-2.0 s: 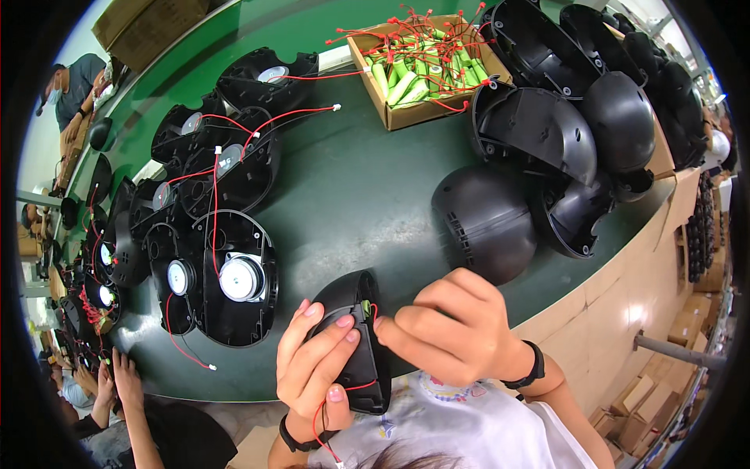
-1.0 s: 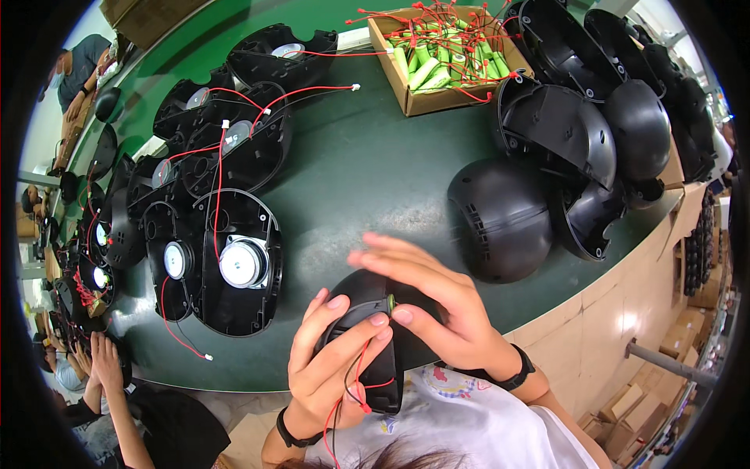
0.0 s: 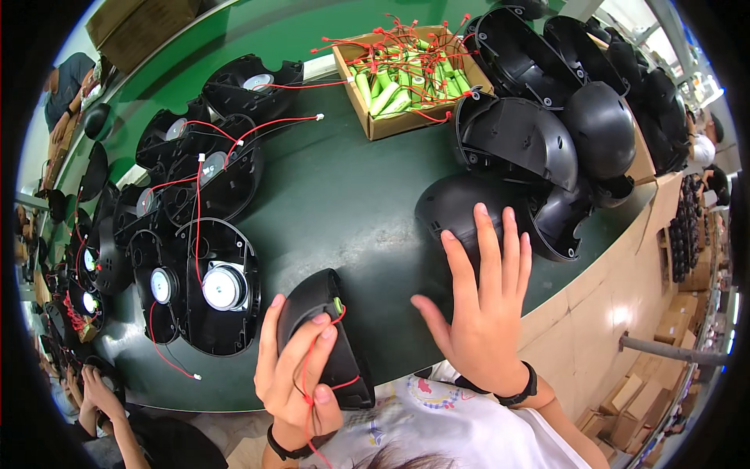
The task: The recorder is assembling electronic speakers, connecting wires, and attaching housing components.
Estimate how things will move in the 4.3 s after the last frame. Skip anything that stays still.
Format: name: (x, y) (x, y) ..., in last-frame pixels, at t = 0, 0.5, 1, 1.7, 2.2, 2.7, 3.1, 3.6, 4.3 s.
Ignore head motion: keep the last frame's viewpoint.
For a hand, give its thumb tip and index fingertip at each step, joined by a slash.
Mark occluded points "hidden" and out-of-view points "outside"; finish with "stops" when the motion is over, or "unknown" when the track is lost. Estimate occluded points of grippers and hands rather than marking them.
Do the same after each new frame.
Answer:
black speaker housing half with red wires: (328, 337) (325, 333) (321, 331) (330, 333) (337, 341) (340, 346) (343, 345) (344, 335) (345, 343)
black domed housing cover: (469, 218) (376, 268) (415, 298) (387, 333) (390, 337) (393, 344) stops
left hand: (325, 380)/(331, 326) (305, 372)/(316, 318) (302, 365)/(310, 315) (323, 370)/(336, 320) (331, 377)/(346, 331) (334, 380)/(350, 336) (337, 384)/(353, 340) (352, 388)/(303, 324) (383, 401)/(287, 327)
right hand: (436, 297)/(453, 238) (370, 314)/(423, 213) (436, 363)/(435, 297) (394, 411)/(377, 268) (381, 367)/(364, 261) (387, 353)/(353, 278) (393, 349)/(353, 275) (403, 337)/(365, 261) (412, 405)/(359, 298)

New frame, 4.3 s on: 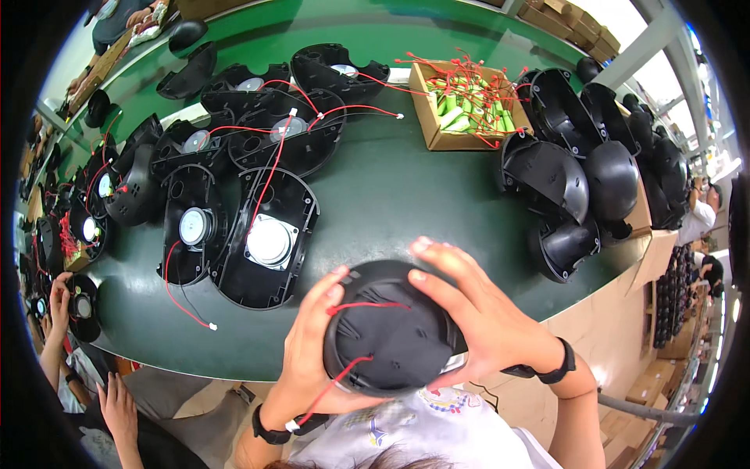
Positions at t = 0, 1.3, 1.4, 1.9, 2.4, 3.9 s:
black speaker housing half with red wires: (366, 326) (381, 44) (365, 41) (451, 34) stops
black domed housing cover: (422, 326) (396, 44) (381, 41) (468, 36) stops
black domed housing cover: (187, 34) (187, 34) (187, 34) (187, 34) (187, 34) (229, 19)
left hand: (400, 384)/(341, 284) (66, 150)/(84, 116) (44, 208)/(57, 171) (224, 339)/(221, 332) (223, 325)/(200, 309) (232, 317)/(196, 283)
right hand: (430, 388)/(416, 268) (341, 39)/(391, 2) (339, 42)/outside outside outside (239, 29)/outside

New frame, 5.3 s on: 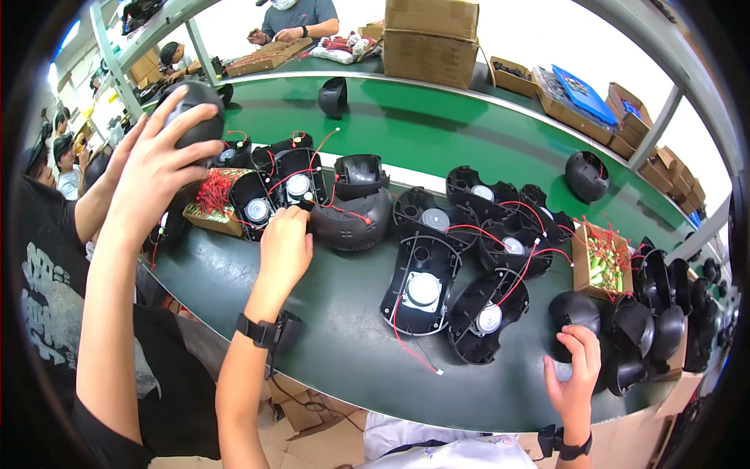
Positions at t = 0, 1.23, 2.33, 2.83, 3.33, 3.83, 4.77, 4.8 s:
black speaker housing half with red wires: (352, 220) (453, 415) (528, 382) (541, 374) (535, 380) (536, 380) (531, 390) (531, 389)
left hand: (309, 237)/(310, 210) (414, 426)/(445, 421) (513, 430)/(525, 406) (530, 423)/(536, 399) (541, 409)/(525, 405) (534, 412)/(518, 407) (530, 413)/(523, 403) (529, 412)/(522, 401)
right hand: (551, 363)/(563, 340) (539, 400)/(547, 355) (533, 437)/(540, 419) (559, 413)/(560, 401) (579, 388)/(598, 348) (556, 364)/(581, 333) (538, 388)/(548, 360) (544, 383)/(559, 351)

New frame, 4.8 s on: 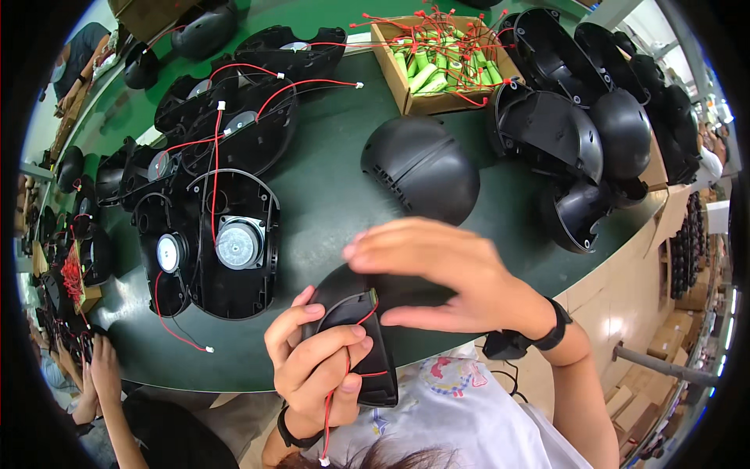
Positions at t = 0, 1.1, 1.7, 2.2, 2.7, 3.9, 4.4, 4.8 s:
black domed housing cover: (421, 171) (454, 280) (436, 309) (433, 318) (441, 321) (430, 299) (357, 393) (109, 38)
black speaker housing half with red wires: (352, 334) (328, 303) (363, 311) (365, 319) (376, 322) (366, 307) (287, 383) (90, 64)
left hand: (367, 370)/(369, 340) (333, 334)/(341, 305) (376, 342)/(381, 319) (379, 351)/(383, 330) (379, 362)/(383, 348) (407, 368)/(316, 277) (320, 452)/(173, 330) (191, 401)/(163, 382)
right hand: (390, 303)/(364, 255) (475, 315)/(463, 324) (458, 365)/(428, 230) (460, 369)/(401, 240) (465, 373)/(384, 244) (452, 356)/(407, 225) (402, 448)/(234, 341) unknown

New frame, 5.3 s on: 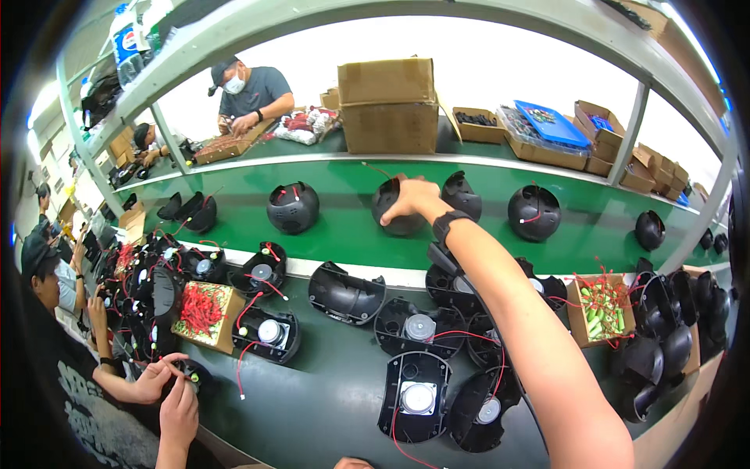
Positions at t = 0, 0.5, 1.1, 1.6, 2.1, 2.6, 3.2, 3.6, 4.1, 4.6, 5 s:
black domed housing cover: (410, 209) (428, 202) stops
black speaker housing half with red wires: (389, 206) (404, 198) stops
black domed housing cover: (462, 196) (464, 201) (586, 220) (702, 313) (701, 336) stops
black housing half with silver speaker: (415, 396) (415, 396) (415, 396) (415, 396) (415, 396) (415, 396) (447, 413) outside outside (514, 432) (524, 426)
black housing half with silver speaker: (485, 409) (485, 409) (485, 409) (485, 409) (485, 409) (485, 409) (496, 404) (410, 442) (356, 399) stops
left hand: (193, 396)/(198, 384) (331, 445)/(332, 443) (366, 455)/(366, 456) (351, 443)/(345, 426) (328, 437)/(352, 412) (386, 426)/(365, 391) (433, 411)/(413, 392) (185, 236)/(199, 226) outside/(376, 449) (493, 435)/(486, 402) (521, 447)/(520, 438)
right hand: (385, 225)/(402, 182) (448, 192)/(462, 175) (592, 233)/(586, 194) (701, 340)/(710, 316) (688, 355)/(705, 335) (672, 396)/(700, 363) (510, 443)/(507, 439) (466, 458)/(446, 461) (465, 406)/(460, 395) outside/(510, 450) (531, 448)/(536, 442)

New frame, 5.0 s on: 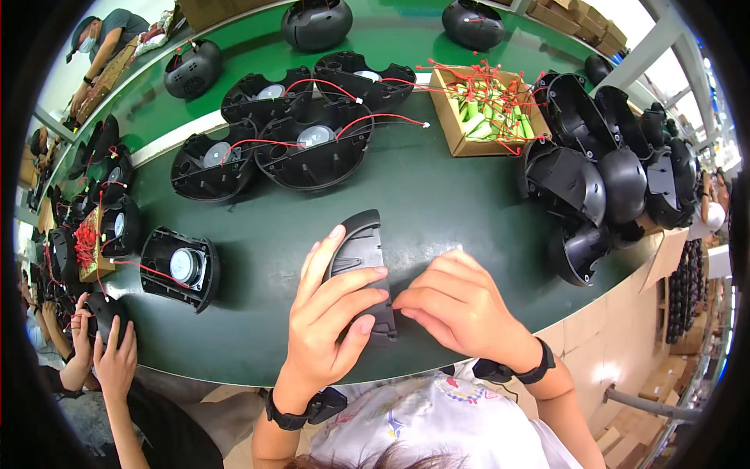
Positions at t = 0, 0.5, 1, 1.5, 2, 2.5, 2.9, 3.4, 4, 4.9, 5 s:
black housing half with silver speaker: (361, 276) (367, 259) (374, 293) (322, 323) (316, 322) (323, 332) (342, 325) (357, 319) (360, 317) (410, 306) (423, 301)
green battery with red wire: hidden hidden hidden (492, 104) (568, 89) (393, 286) (373, 298) (383, 300) (396, 310) (396, 300) hidden
left hand: (372, 311)/(379, 295) (394, 310)/(394, 279) (363, 313)/(381, 279) (305, 338)/(332, 299) (302, 336)/(329, 300) (288, 360)/(319, 321) (331, 374)/(347, 330) (348, 362)/(363, 325) (341, 349)/(376, 325) (372, 357)/(388, 325) (382, 347)/(394, 315)
right hand: (408, 312)/(409, 304) (405, 359)/(397, 334) (486, 111)/(475, 110) (509, 104)/(499, 95) (587, 88)/(550, 42) (398, 304)/(378, 276) (373, 311)/(368, 293) (387, 308)/(402, 310) (403, 304)/(389, 261) (398, 347)/(391, 338) (402, 344)/(399, 332)

